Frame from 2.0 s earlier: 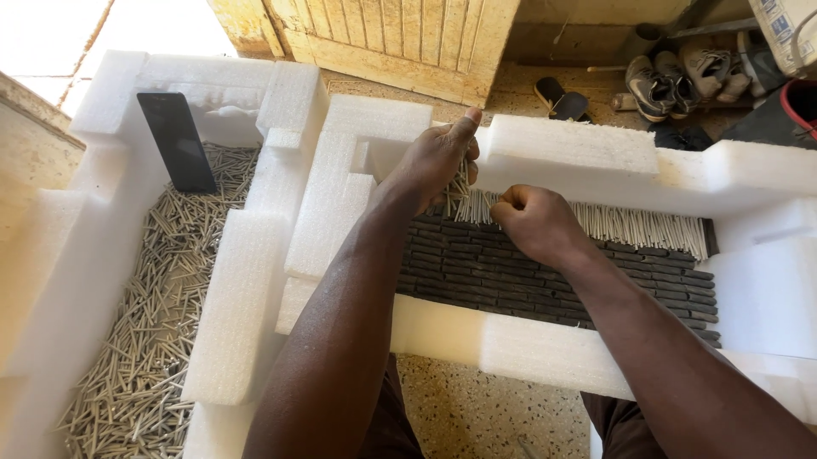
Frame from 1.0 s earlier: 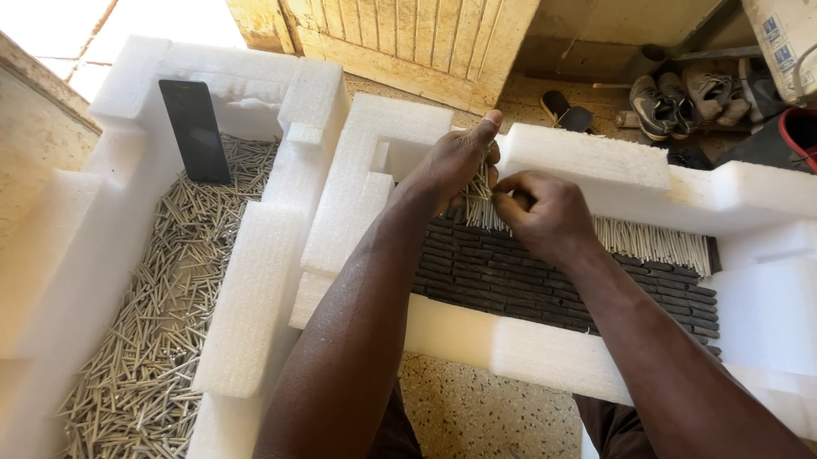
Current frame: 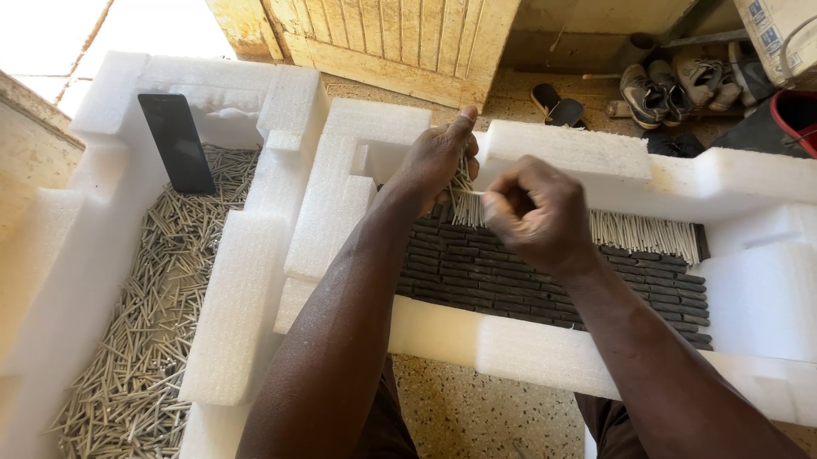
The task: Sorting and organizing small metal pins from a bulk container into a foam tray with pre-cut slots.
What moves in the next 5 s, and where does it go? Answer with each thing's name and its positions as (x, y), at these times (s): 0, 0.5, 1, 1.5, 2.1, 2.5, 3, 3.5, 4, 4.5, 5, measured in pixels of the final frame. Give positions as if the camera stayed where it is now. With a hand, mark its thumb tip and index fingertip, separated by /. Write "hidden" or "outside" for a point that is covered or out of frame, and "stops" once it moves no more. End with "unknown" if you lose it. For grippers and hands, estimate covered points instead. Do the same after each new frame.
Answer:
metal pin: hidden hidden hidden hidden hidden (481, 182) (471, 180) (491, 198) hidden hidden hidden
right hand: (489, 195)/(494, 194) (501, 205)/(507, 203) (477, 211)/(486, 213) (467, 208)/(477, 213) (477, 207)/(488, 204) (492, 183)/(494, 179) (479, 186)/(485, 189) (507, 209)/(512, 211) (495, 206)/(504, 213) (494, 181)/(503, 181) (481, 186)/(491, 179)

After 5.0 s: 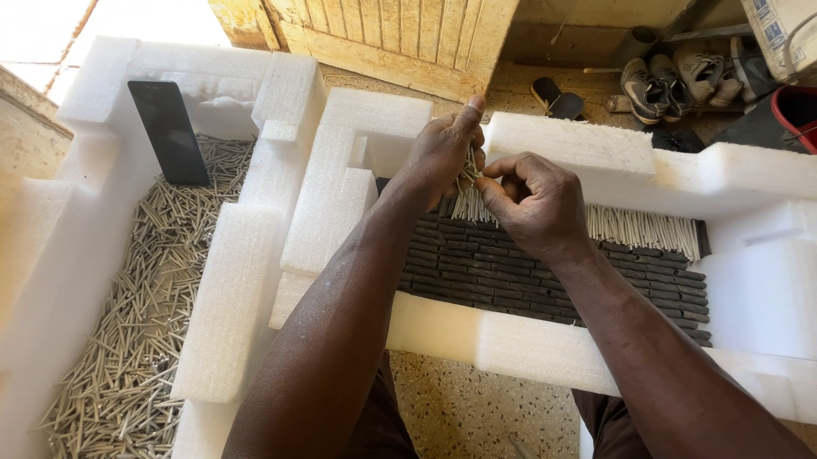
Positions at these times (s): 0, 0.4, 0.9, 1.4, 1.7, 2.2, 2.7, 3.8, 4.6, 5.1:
metal pin: (474, 175) (477, 182) (496, 193) hidden hidden hidden hidden hidden hidden hidden
right hand: (480, 181)/(491, 174) (491, 182)/(495, 184) (518, 206)/(520, 205) (503, 210)/(509, 212) (489, 219)/(499, 223) (465, 226)/(474, 229) (487, 208)/(500, 218) (498, 188)/(497, 183) (492, 176)/(492, 187) (503, 164)/(497, 181)

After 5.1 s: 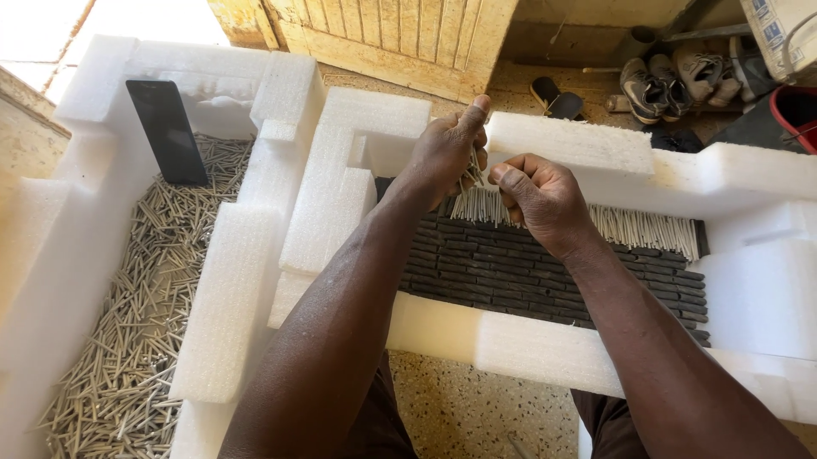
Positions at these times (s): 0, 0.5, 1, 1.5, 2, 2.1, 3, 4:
left hand: (479, 98)/(478, 144) (486, 99)/(481, 145) (483, 97)/(477, 142) (476, 95)/(474, 140) (464, 88)/(472, 133) (464, 88)/(470, 133) (465, 89)/(470, 134) (474, 95)/(475, 140)
right hand: (504, 165)/(497, 182) (490, 179)/(490, 189) (487, 193)/(489, 198) (506, 167)/(496, 184) (472, 211)/(483, 211) (475, 214)/(483, 213) (490, 195)/(490, 203) (487, 174)/(491, 196)

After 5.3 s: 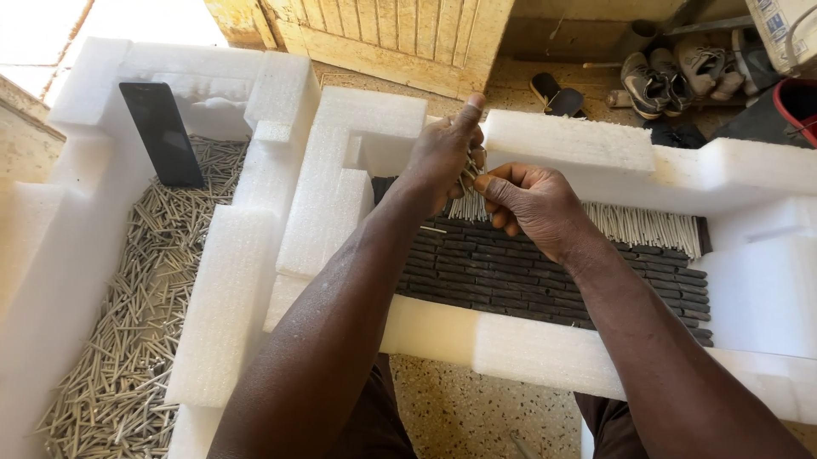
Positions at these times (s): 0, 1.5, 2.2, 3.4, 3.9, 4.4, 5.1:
right hand: (487, 178)/(486, 191) (482, 224)/(473, 216) (469, 203)/(478, 206) (456, 225)/(459, 223) (454, 225)/(468, 231) (470, 200)/(484, 228) (456, 219)/(476, 214)

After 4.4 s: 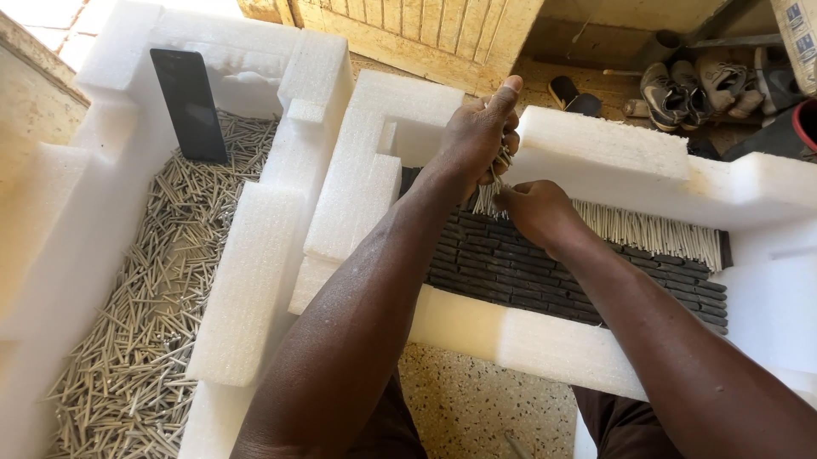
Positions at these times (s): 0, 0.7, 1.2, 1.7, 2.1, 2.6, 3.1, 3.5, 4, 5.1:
metal pin: hidden hidden hidden hidden hidden (503, 170) (505, 167) (517, 181) hidden hidden
right hand: (499, 196)/(511, 226) (481, 215)/(500, 211) (480, 214)/(496, 212) (489, 215)/(505, 195) (500, 198)/(503, 189) (516, 176)/(512, 183) (520, 169)/(519, 179) (533, 198)/(534, 209) (504, 213)/(509, 227) (502, 199)/(503, 202)

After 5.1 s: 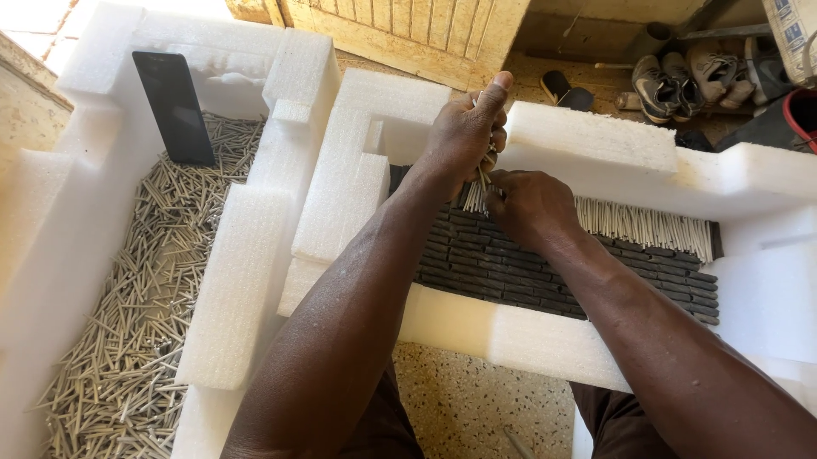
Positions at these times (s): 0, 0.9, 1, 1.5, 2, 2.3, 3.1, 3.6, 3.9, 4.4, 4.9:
bunch of metal pins: (488, 157) (491, 148) (489, 146) (483, 138) (479, 134) (480, 133) (493, 145) stops
metal pin: hidden hidden hidden hidden hidden hidden (494, 164) (512, 186) hidden hidden hidden
left hand: (501, 77)/(499, 122) (492, 71)/(502, 115) (490, 70)/(499, 114) (480, 61)/(488, 108) (473, 56)/(481, 103) (475, 58)/(482, 103) (496, 69)/(498, 112) (488, 65)/(490, 109) (489, 66)/(491, 108) (491, 66)/(490, 105) (497, 67)/(497, 110)
right hand: (493, 195)/(494, 198) (508, 182)/(506, 177) (497, 192)/(500, 193) (501, 197)/(503, 202) (491, 209)/(501, 227) (476, 206)/(493, 227) (495, 181)/(498, 181) (520, 202)/(530, 214) (508, 212)/(520, 238) (497, 208)/(514, 238) (504, 185)/(506, 192)

